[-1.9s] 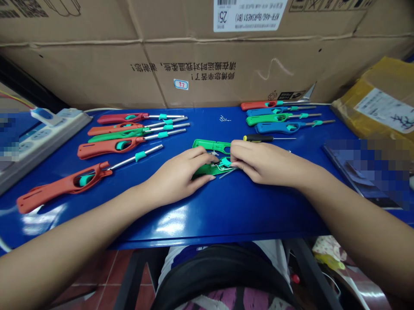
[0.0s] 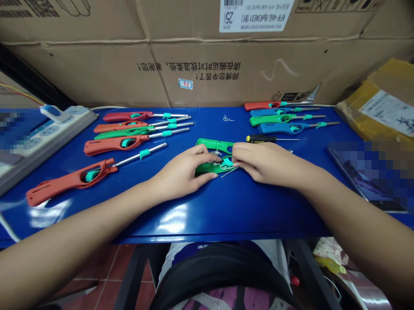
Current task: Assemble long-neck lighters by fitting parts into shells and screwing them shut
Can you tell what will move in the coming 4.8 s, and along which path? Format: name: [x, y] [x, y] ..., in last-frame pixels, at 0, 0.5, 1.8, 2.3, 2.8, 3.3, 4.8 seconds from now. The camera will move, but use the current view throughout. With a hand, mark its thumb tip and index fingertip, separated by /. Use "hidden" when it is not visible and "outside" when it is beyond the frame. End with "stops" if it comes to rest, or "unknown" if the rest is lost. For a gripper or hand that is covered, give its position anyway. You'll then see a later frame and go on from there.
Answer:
left hand: [217, 174]/[223, 162] [216, 174]/[224, 162] [215, 174]/[222, 166] [213, 173]/[228, 169] [215, 174]/[229, 169] [209, 158]/[208, 155] [216, 164]/[218, 166]
right hand: [236, 163]/[237, 167] [236, 163]/[239, 169] [234, 163]/[236, 166] [242, 165]/[235, 164] [241, 167]/[237, 166] [240, 166]/[237, 167] [230, 164]/[228, 165]

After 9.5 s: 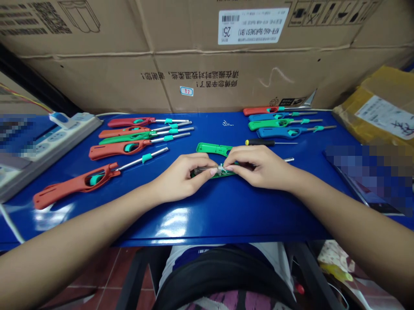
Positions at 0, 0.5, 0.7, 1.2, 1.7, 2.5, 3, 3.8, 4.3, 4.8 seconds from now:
left hand: [219, 171]/[223, 174] [219, 171]/[224, 173] [220, 172]/[225, 172] [221, 173]/[224, 173] [218, 172]/[223, 171] [209, 176]/[217, 173] [217, 174]/[216, 169] [211, 169]/[214, 165] [214, 175]/[213, 170] [214, 174]/[211, 171]
right hand: [228, 168]/[226, 174] [229, 168]/[227, 173] [230, 168]/[229, 171] [228, 170]/[229, 172] [228, 170]/[226, 171] [230, 171]/[225, 170] [224, 172]/[218, 169] [224, 168]/[226, 163] stops

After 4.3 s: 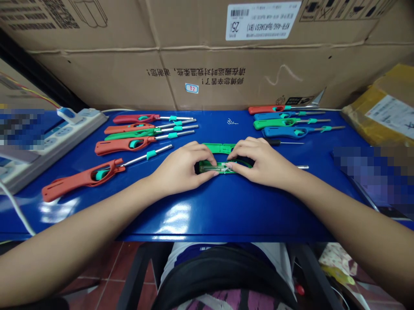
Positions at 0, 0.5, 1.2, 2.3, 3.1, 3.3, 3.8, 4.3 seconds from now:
right hand: [227, 166]/[229, 164] [226, 167]/[228, 165] [225, 168]/[228, 165] [231, 175]/[226, 168] [230, 167]/[228, 168] [232, 162]/[230, 165] [234, 171]/[229, 168] [236, 171]/[229, 169]

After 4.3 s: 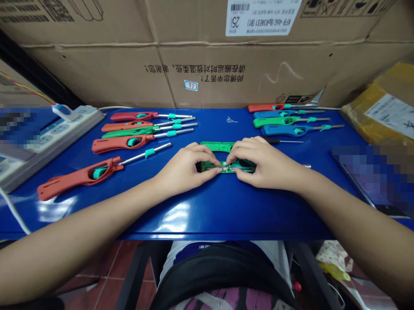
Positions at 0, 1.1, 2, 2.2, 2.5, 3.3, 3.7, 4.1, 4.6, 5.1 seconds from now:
green lighter shell cover: [221, 146] [221, 146] [221, 146] [226, 147] [229, 147] [232, 147] [222, 145] [217, 147] stops
left hand: [221, 171]/[222, 168] [212, 170]/[213, 166] [212, 162]/[214, 158] [208, 154]/[214, 152] [206, 152]/[217, 148] [215, 158]/[216, 146] [206, 154]/[206, 145] [211, 153]/[213, 145] [218, 173]/[234, 169] [218, 173]/[233, 172]
right hand: [235, 169]/[228, 167] [234, 173]/[230, 162] [238, 158]/[235, 154] [246, 149]/[241, 151] [245, 153]/[244, 153] [251, 155]/[250, 143] [248, 163]/[249, 143] [246, 167]/[248, 166] [244, 167]/[239, 170] [246, 167]/[237, 171]

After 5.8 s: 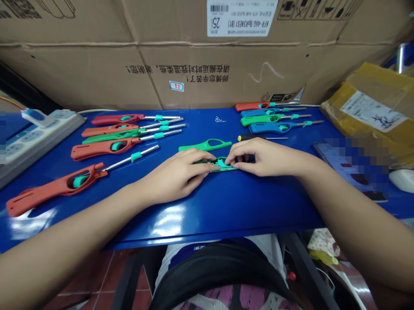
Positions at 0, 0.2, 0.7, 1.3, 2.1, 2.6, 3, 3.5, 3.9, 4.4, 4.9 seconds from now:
green lighter body with inner parts and metal neck: [221, 165] [221, 165] [221, 165] [214, 166] [211, 162] [212, 165] [211, 164] [212, 163] [212, 163] [213, 162] [216, 159]
green lighter shell cover: [206, 146] [206, 146] [206, 146] [205, 147] [197, 138] [207, 155] [209, 160] [211, 160] [212, 161] [213, 158] [215, 155]
left hand: [207, 173]/[223, 171] [206, 173]/[223, 171] [206, 174]/[224, 171] [197, 152]/[198, 141] [191, 147]/[189, 143] [203, 164]/[206, 152] [203, 171]/[206, 160] [204, 171]/[206, 161] [205, 171]/[205, 164] [202, 169]/[206, 160] [207, 164]/[207, 160]
right hand: [236, 166]/[226, 169] [237, 166]/[226, 169] [236, 167]/[226, 170] [232, 166]/[228, 171] [234, 146]/[222, 136] [231, 157]/[228, 153] [235, 160]/[231, 158] [235, 162]/[236, 159] [235, 160]/[235, 162] [232, 162]/[236, 160] [229, 159]/[230, 158]

